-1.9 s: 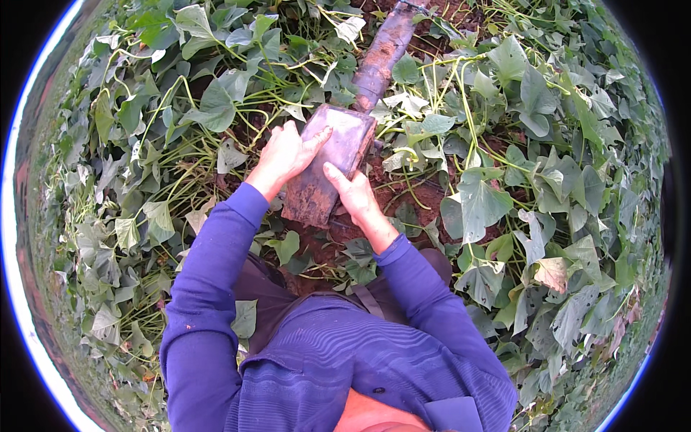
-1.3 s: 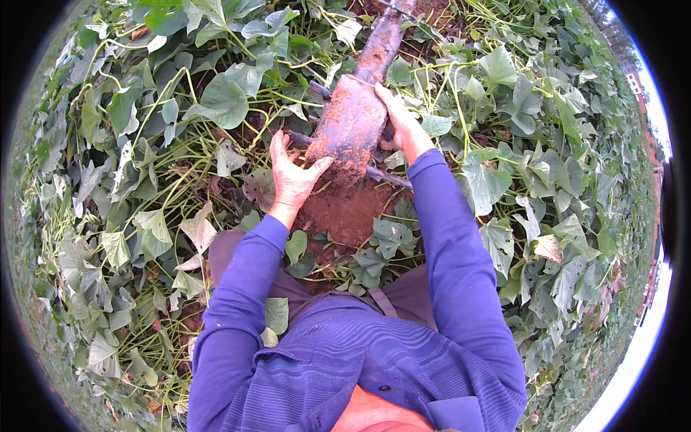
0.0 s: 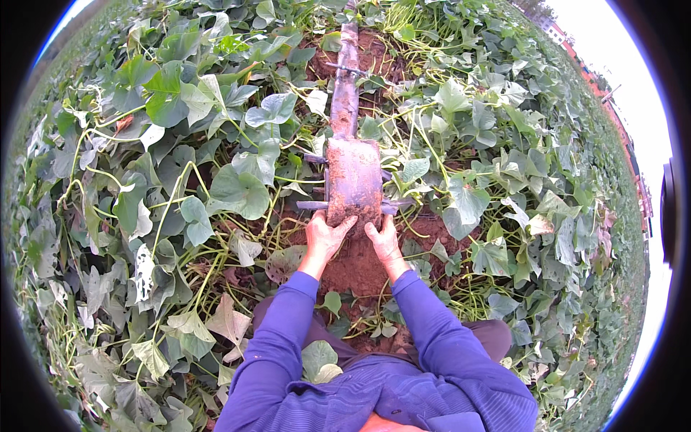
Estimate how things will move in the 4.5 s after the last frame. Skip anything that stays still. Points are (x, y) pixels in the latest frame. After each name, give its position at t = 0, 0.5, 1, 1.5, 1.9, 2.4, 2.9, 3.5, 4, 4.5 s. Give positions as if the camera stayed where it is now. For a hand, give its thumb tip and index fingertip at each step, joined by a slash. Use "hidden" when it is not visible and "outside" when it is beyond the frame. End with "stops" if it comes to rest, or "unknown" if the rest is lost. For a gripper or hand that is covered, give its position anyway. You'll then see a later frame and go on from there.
muddy black rolled irrigation hose: (354, 181) (360, 239) (349, 211) (360, 195) (359, 191) (363, 188) stops
left hand: (354, 218)/(336, 213) (362, 291)/(348, 284) (350, 228)/(340, 226) (359, 233)/(341, 216) (359, 224)/(347, 211) (361, 226)/(342, 210) (355, 221)/(342, 208) stops
right hand: (364, 222)/(378, 202) (369, 292)/(377, 268) (359, 229)/(376, 228) (373, 176)/(378, 192) (378, 200)/(386, 198) (366, 219)/(378, 209) (361, 219)/(377, 200) (360, 216)/(376, 204) stops

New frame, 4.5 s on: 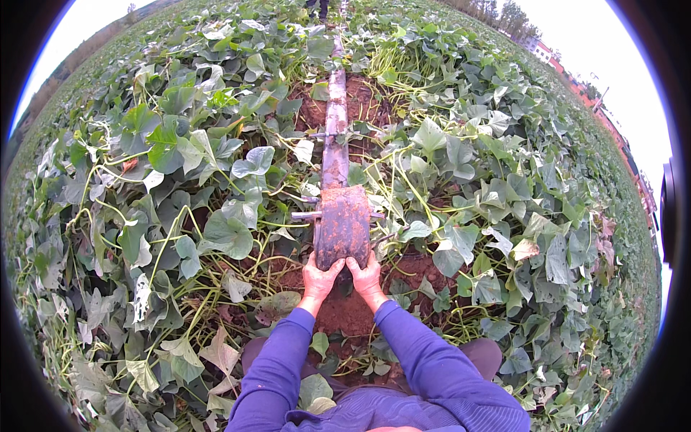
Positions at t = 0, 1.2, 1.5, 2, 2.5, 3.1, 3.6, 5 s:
muddy black rolled irrigation hose: (344, 227) (339, 227) (343, 225) (325, 225) (329, 229) (339, 226) (341, 227) (334, 242)
left hand: (342, 260)/(329, 249) (338, 260)/(326, 249) (339, 258)/(328, 247) (323, 253)/(307, 244) (326, 258)/(315, 247) (337, 260)/(325, 249) (337, 255)/(328, 248) (327, 236)/(311, 250)
right hand: (347, 257)/(359, 244) (343, 259)/(357, 244) (345, 256)/(359, 245) (331, 256)/(349, 250) (334, 259)/(351, 250) (343, 258)/(356, 248) (347, 254)/(357, 247) (334, 271)/(357, 260)

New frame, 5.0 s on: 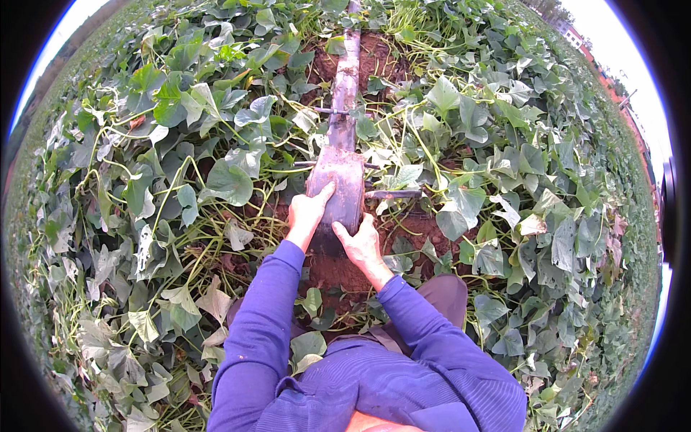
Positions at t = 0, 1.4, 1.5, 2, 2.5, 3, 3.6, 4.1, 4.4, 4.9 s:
muddy black rolled irrigation hose: (338, 194) (345, 197) (344, 209) (335, 212) (332, 195) (341, 184) (340, 181) (343, 179) (348, 186) (330, 245)
left hand: (330, 188)/(315, 201) (332, 221)/(323, 216) (331, 233)/(323, 229) (324, 225)/(315, 228) (325, 172)/(309, 188) (334, 220)/(310, 206) (335, 212)/(326, 203) (335, 206)/(325, 200) (339, 214)/(329, 206) (322, 282)/(313, 274)
right hand: (335, 223)/(360, 214) (352, 211)/(364, 215) (352, 223)/(364, 227) (343, 219)/(359, 225) (329, 222)/(360, 196) (346, 196)/(364, 181) (346, 204)/(367, 191) (346, 200)/(358, 194) (352, 210)/(363, 204) (335, 280)/(346, 270)

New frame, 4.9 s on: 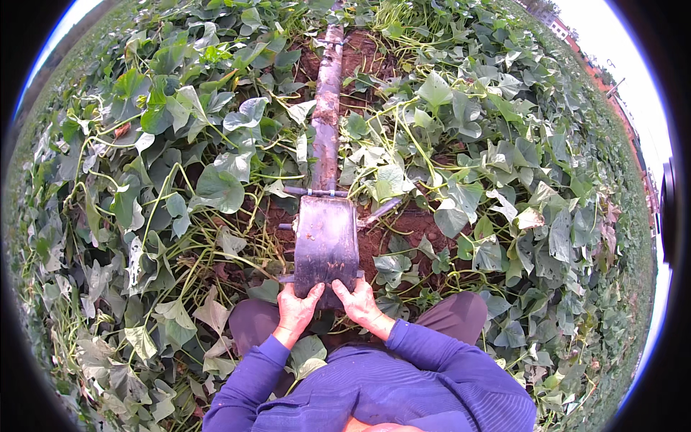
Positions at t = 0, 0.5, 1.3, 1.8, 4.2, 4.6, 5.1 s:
muddy black rolled irrigation hose: (326, 246) (336, 213) (330, 177) (324, 161) (348, 155) (342, 154) (337, 155)
bunch of leafy sweet potato vines: (164, 275) (164, 275) (164, 275) (164, 275) (162, 342) (228, 407) outside
left hand: (321, 284)/(311, 276) (330, 227)/(323, 230) (308, 166)/(299, 171) (318, 176)/(300, 175) (159, 344)/(117, 340) outside outside
right hand: (334, 282)/(343, 271) (343, 221)/(348, 226) (334, 176)/(363, 153) (329, 138)/(352, 126) (358, 168)/(362, 158) (351, 164)/(357, 156) (340, 171)/(346, 159)

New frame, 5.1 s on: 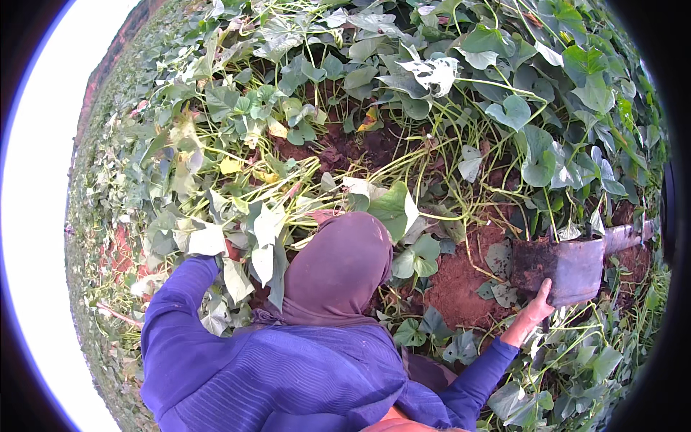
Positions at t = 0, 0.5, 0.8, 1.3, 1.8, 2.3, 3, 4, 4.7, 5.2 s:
bunch of leafy sweet potato vines: (243, 216) (276, 202) (239, 250) (266, 198) (438, 84) (352, 143) (407, 128) (361, 131) (310, 186) (282, 195)
left hand: (230, 250)/(225, 246) (320, 224)/(318, 196) (234, 290)/(234, 286) (250, 259)/(261, 249) (458, 101)/(462, 74) (319, 190)/(317, 189) (445, 208)/(462, 159) (319, 171)/(333, 140) (306, 208)/(311, 190) (239, 222)/(234, 205)
right hand: (547, 278)/(555, 280) (548, 274)/(557, 276) (548, 275)/(557, 279) (536, 272)/(559, 281) (531, 273)/(554, 284) (538, 273)/(556, 279) (537, 271)/(560, 279) (546, 275)/(563, 279) (564, 270)/(573, 276) (560, 269)/(568, 274)

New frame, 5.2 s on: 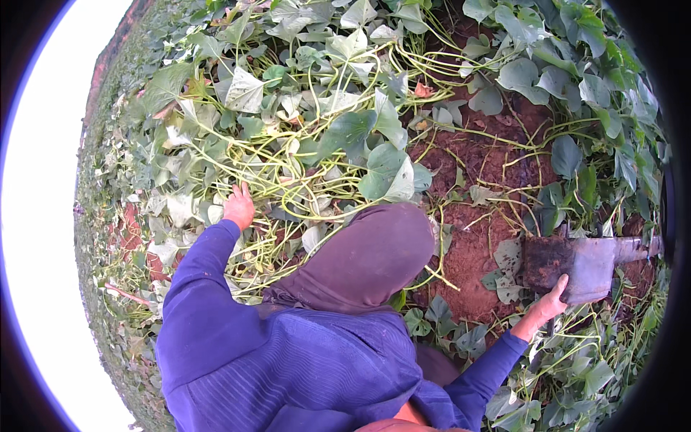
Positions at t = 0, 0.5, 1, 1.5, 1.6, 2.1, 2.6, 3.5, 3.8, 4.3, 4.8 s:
muddy black rolled irrigation hose: (570, 269) (573, 267) (571, 268) (572, 267) (572, 266) (571, 271) (569, 254) (560, 251) (557, 256) (554, 264) (461, 264)
bunch of leafy sweet potato vines: (292, 173) (304, 169) (278, 184) (282, 185) (299, 175) (333, 133) (352, 73) (301, 32) stops
left hand: (247, 201)/(242, 183) (331, 173)/(332, 164) (224, 230)/(223, 220) (223, 256)/(224, 250) (269, 195)/(271, 175) (278, 170)/(282, 123) (280, 158)/(284, 123) (284, 140)/(298, 126) (499, 150)/(528, 124) (538, 243)/(546, 234) (446, 253)/(454, 247)
right hand: (566, 275)/(573, 280) (568, 272)/(574, 280) (569, 275)/(574, 280) (570, 272)/(577, 278) (571, 272)/(578, 278) (562, 281)/(572, 285) (552, 259)/(564, 266) (510, 262)/(540, 286) (505, 267)/(535, 286) (488, 263)/(518, 276) (406, 261)/(438, 266)

